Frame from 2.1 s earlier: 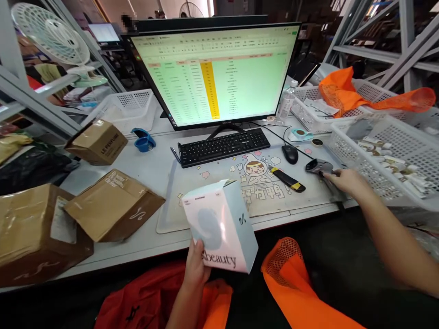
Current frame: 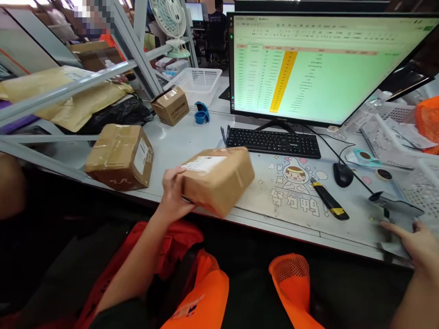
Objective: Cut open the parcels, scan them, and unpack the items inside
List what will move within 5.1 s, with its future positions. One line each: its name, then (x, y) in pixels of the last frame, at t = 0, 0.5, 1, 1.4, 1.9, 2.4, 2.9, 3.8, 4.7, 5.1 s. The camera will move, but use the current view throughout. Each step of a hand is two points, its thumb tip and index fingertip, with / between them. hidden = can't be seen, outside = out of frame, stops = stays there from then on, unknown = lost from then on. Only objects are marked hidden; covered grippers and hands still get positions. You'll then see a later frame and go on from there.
taped brown cardboard parcel: (216, 179) (257, 186) (229, 192) (232, 175) (220, 175) (223, 178) (223, 176) (208, 183) (207, 176) (234, 187)
gray barcode scanner: (396, 216) (346, 215) (369, 209) (376, 207) stops
black and yellow utility knife: (330, 200) (330, 200) (330, 200) (330, 200) (330, 200) (286, 215) (260, 208) (268, 208) (304, 164) (264, 193)
left hand: (198, 197)/(183, 178) (226, 196)/(250, 205) (204, 202)/(216, 171) (213, 182)/(232, 169) (230, 199)/(235, 181) (240, 204)/(242, 179) (240, 204)/(243, 181) (217, 197)/(216, 170) (210, 198)/(207, 171) (232, 204)/(223, 194)
right hand: (377, 220)/(398, 225) (337, 243)/(319, 222) (364, 205)/(370, 212) (299, 158)/(301, 151) (306, 171)/(314, 166) (290, 224)/(289, 206) (271, 211)/(272, 194) (272, 217)/(270, 200) (303, 172)/(302, 163) (276, 203)/(270, 187)

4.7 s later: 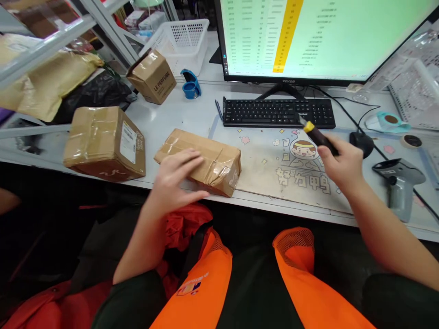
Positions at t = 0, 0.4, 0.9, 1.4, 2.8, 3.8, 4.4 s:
taped brown cardboard parcel: (200, 162) (234, 171) (230, 170) (233, 171) (237, 175) (239, 181) (222, 168)
black and yellow utility knife: (318, 137) (269, 179) (250, 172) (350, 128) (338, 176) (338, 176) hidden
left hand: (208, 185)/(200, 155) (233, 191)/(221, 180) (235, 191)/(223, 181) (231, 193)/(222, 183) (272, 142)/(271, 145) (265, 150)/(260, 143) (236, 121)/(228, 123)
right hand: (316, 147)/(315, 135) (285, 188)/(277, 169) (264, 175)/(261, 165) (341, 134)/(362, 135) (269, 158)/(281, 161) (289, 181)/(282, 178) (256, 175)/(263, 175)

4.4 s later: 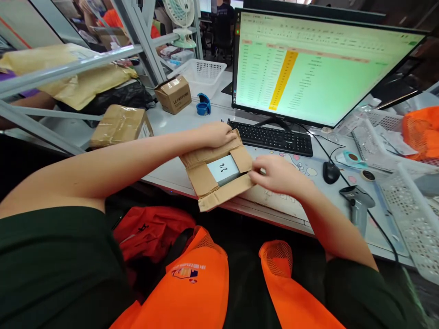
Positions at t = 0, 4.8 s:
white beauty product box: (223, 169) (246, 156)
gray barcode scanner: (358, 203) (326, 212)
left hand: (236, 137)/(229, 138) (249, 178)/(230, 166)
right hand: (246, 175)/(251, 178) (311, 221)/(312, 218)

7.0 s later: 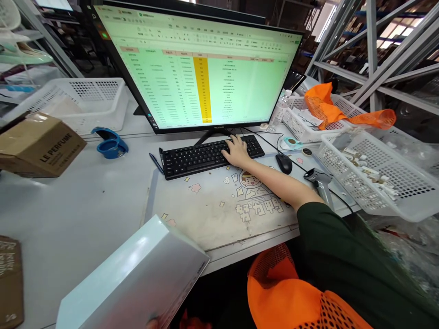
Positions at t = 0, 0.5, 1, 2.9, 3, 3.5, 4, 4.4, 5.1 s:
taped brown cardboard parcel: (10, 281) (10, 281) (10, 281) (7, 311) (143, 245) (169, 224) (130, 250) (133, 248) (131, 254)
gray barcode scanner: (320, 183) (320, 183) (320, 183) hidden (340, 188) (317, 197) (321, 185) stops
black and yellow utility knife: (285, 196) (285, 196) (285, 196) (285, 196) (285, 196) (285, 196) (285, 196) (279, 204) (262, 226)
right hand: (223, 151)/(225, 145) (237, 166)/(238, 157) (239, 164)/(239, 156) unknown

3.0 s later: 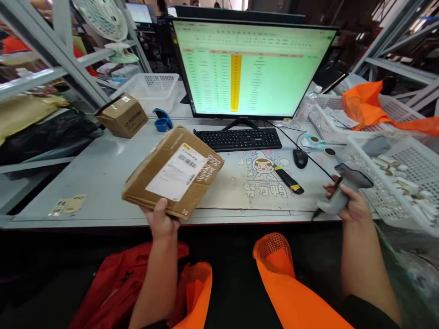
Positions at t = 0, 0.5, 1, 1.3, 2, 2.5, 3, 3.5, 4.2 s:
taped brown cardboard parcel: (174, 175) (190, 173) (166, 179) (168, 179) (166, 183) (167, 182) (176, 182) (185, 181) (183, 187)
gray barcode scanner: (348, 184) (318, 185) (331, 181) stops
black and yellow utility knife: (289, 180) (289, 180) (289, 180) (280, 183) (259, 190) (212, 192) (272, 176) (241, 197) (261, 163)
left hand: (168, 198)/(147, 184) (194, 196)/(147, 181) (134, 186)/(133, 176) (149, 189)/(131, 176) (194, 200)/(183, 180) (193, 202)/(184, 183) unknown
right hand: (333, 184)/(329, 181) (306, 192)/(305, 190) (277, 158)/(277, 157) (254, 144)/(258, 142) (262, 196)/(259, 185) (218, 197)/(214, 182) (270, 183)/(270, 173) (242, 205)/(237, 188) (259, 165)/(257, 156)

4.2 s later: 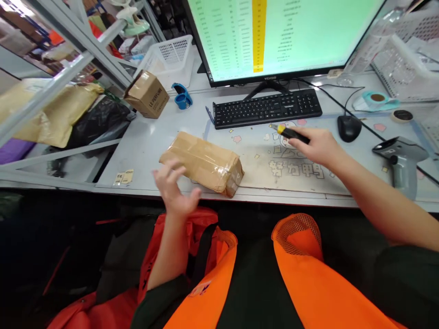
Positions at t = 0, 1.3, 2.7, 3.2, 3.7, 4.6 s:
taped brown cardboard parcel: (202, 164) (229, 172) (233, 168) (227, 175) (230, 177) (238, 178)
black and yellow utility knife: (292, 134) (329, 145) (321, 145) (241, 178) (277, 168) (329, 157)
left hand: (207, 185)/(189, 165) (212, 172)/(215, 164) (217, 176)/(214, 151) (216, 183)/(213, 164) (217, 186)/(212, 165) (247, 172)/(242, 138)
right hand: (290, 137)/(288, 126) (328, 150)/(334, 145) (326, 154)/(331, 146) (254, 189)/(244, 172) (290, 171)/(305, 149) (252, 139)/(257, 145)

